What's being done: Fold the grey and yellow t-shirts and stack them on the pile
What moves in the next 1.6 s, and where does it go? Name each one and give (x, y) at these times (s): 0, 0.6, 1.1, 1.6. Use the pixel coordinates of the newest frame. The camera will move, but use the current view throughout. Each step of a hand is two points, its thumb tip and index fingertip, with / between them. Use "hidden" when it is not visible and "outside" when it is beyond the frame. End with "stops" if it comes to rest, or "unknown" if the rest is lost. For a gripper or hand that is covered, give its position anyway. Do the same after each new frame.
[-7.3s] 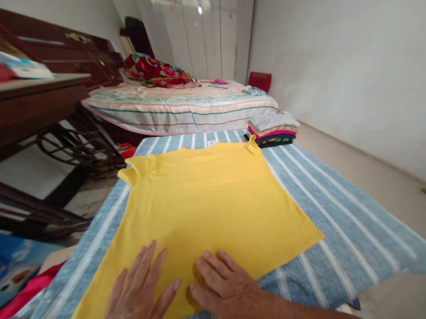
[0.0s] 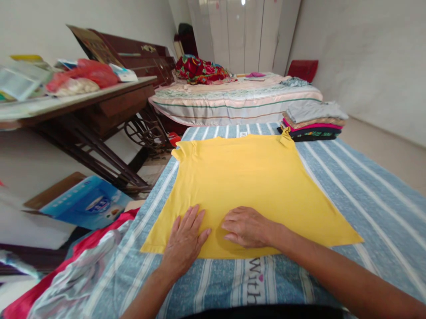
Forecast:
left hand: (206, 229)/(205, 213) (254, 233)/(250, 207) (254, 226)/(259, 211) (255, 229)/(260, 220)

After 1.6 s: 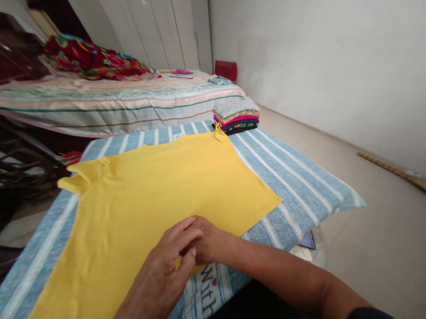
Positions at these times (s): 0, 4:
left hand: (195, 248)/(201, 234) (183, 256)/(197, 248)
right hand: (178, 254)/(184, 254) (184, 260)/(180, 264)

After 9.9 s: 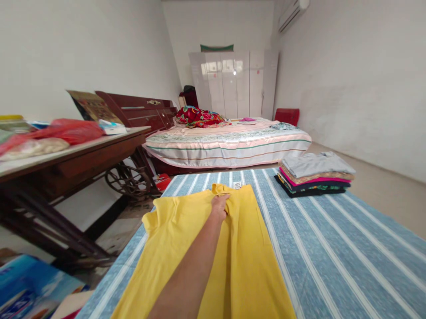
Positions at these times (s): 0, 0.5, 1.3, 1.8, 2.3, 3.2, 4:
yellow t-shirt: (210, 253) (209, 269) outside outside outside outside (204, 316)

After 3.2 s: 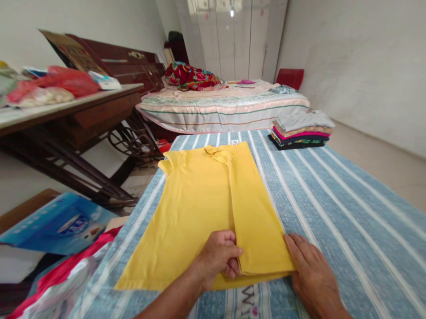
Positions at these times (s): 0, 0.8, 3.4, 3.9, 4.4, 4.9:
yellow t-shirt: (212, 208) (209, 209) (209, 195) (209, 195) (209, 195) (209, 192)
left hand: (244, 254)/(242, 250) (237, 262)/(239, 247) unknown
right hand: (301, 263)/(286, 238) (302, 271)/(286, 249) (230, 173)/(237, 163) (225, 159)/(231, 157) (224, 158)/(227, 159) (222, 160)/(223, 158)

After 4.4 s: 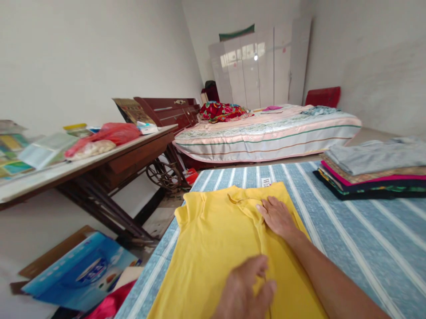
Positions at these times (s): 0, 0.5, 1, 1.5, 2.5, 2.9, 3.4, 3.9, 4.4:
left hand: (259, 261)/(262, 249) (237, 195)/(236, 199) (226, 200)/(225, 202) (226, 207)/(220, 200) (249, 229)/(247, 220) (260, 225)/(256, 228) (257, 231)/(257, 236) (258, 218)/(254, 213) (255, 215)/(247, 204)
right hand: (259, 206)/(262, 204) (255, 209)/(257, 203) (258, 207)/(256, 210) (258, 209)/(258, 212) (259, 208)/(258, 211) (259, 208)/(258, 210) (261, 208)/(258, 209) (259, 211)/(259, 207) (262, 216)/(259, 206)

